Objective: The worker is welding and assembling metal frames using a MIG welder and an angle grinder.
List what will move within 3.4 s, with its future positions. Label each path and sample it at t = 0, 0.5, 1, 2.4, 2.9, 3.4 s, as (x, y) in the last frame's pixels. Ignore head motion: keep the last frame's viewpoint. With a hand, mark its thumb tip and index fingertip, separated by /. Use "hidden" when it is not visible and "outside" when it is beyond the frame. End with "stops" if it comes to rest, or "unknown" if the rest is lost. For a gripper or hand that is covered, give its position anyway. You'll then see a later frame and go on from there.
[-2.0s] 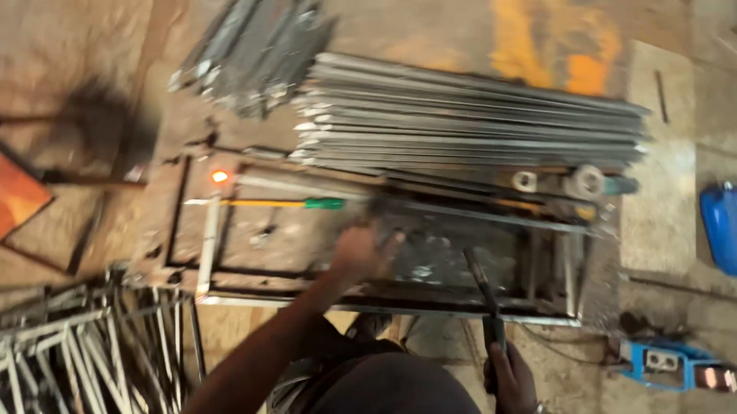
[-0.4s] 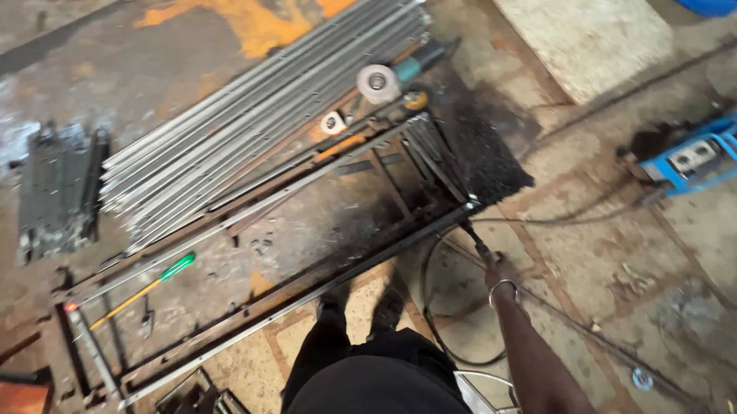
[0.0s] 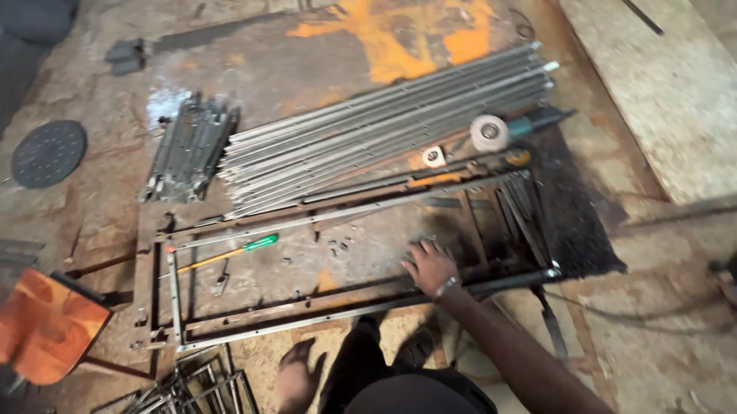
rectangular welded metal frame: (357, 261) (368, 276) (313, 278) (328, 117) (282, 54) (282, 54)
left hand: (322, 353)/(308, 337) (336, 344)/(329, 332) (299, 340)/(296, 334) (328, 136)/(325, 130) (310, 154)/(297, 144) (326, 301)/(316, 278)
right hand: (405, 266)/(412, 246) (388, 233)/(394, 223) (400, 222)/(410, 211) (398, 67)/(398, 64) unknown

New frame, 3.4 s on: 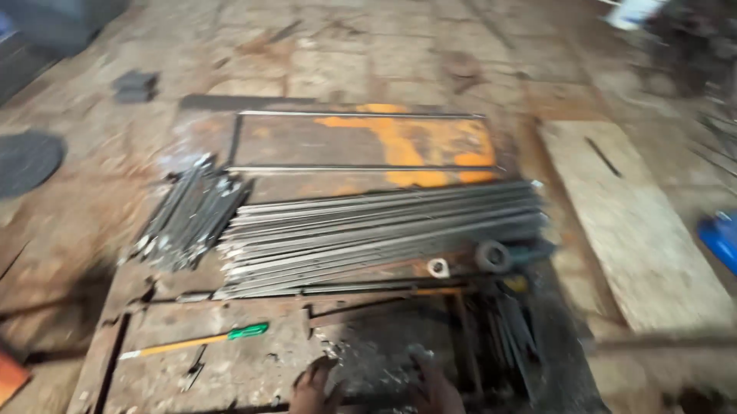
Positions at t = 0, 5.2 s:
left hand: (341, 386)/(332, 359) (292, 403)/(282, 386)

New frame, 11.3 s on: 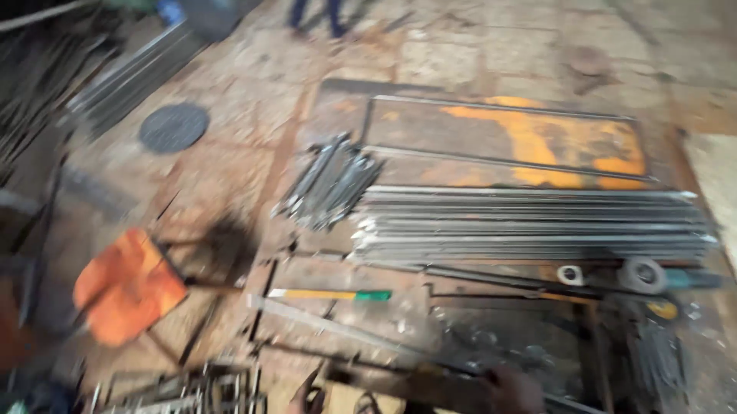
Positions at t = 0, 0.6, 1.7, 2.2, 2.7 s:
long drilled square steel tube: (426, 354) (414, 355) (401, 357) (407, 355) (409, 359)
left hand: (329, 393)/(323, 375) (398, 376)/(385, 361) (253, 364)/(242, 359) (232, 346)/(225, 350) (230, 362)/(222, 368)
right hand: (481, 382)/(487, 372) (508, 331)/(500, 329) (524, 372)/(518, 361) (489, 361)/(491, 352) (482, 365)/(483, 354)

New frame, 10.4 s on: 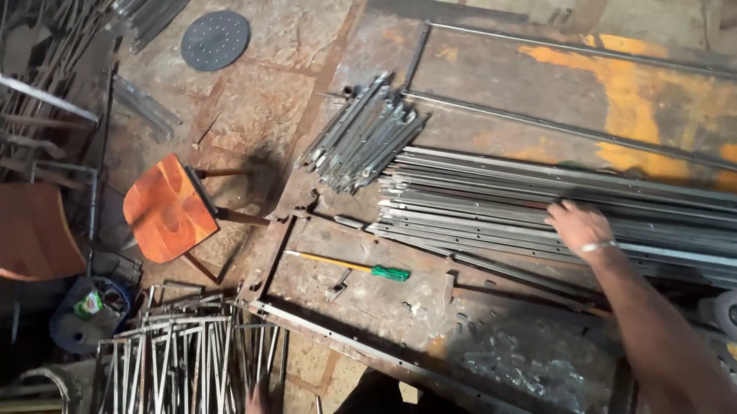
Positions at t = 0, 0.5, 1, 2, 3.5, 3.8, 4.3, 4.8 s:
long drilled square steel tube: (570, 207) (552, 235) (418, 331) (467, 258) (481, 301) (481, 291) (501, 309) (610, 240)
left hand: (283, 375)/(266, 363) (386, 275)/(382, 260) (340, 284)/(349, 269) (398, 224)/(399, 206) (314, 210)/(317, 207) (320, 217)/(320, 210) (301, 201)/(299, 206) (417, 190)/(403, 176)
right hand: (550, 221)/(555, 211) (580, 278)/(583, 256) (409, 331)/(422, 329) (519, 297)/(522, 290) (529, 332)/(530, 331) (531, 325)/(535, 323) (562, 346)/(568, 332) (611, 288)/(635, 276)

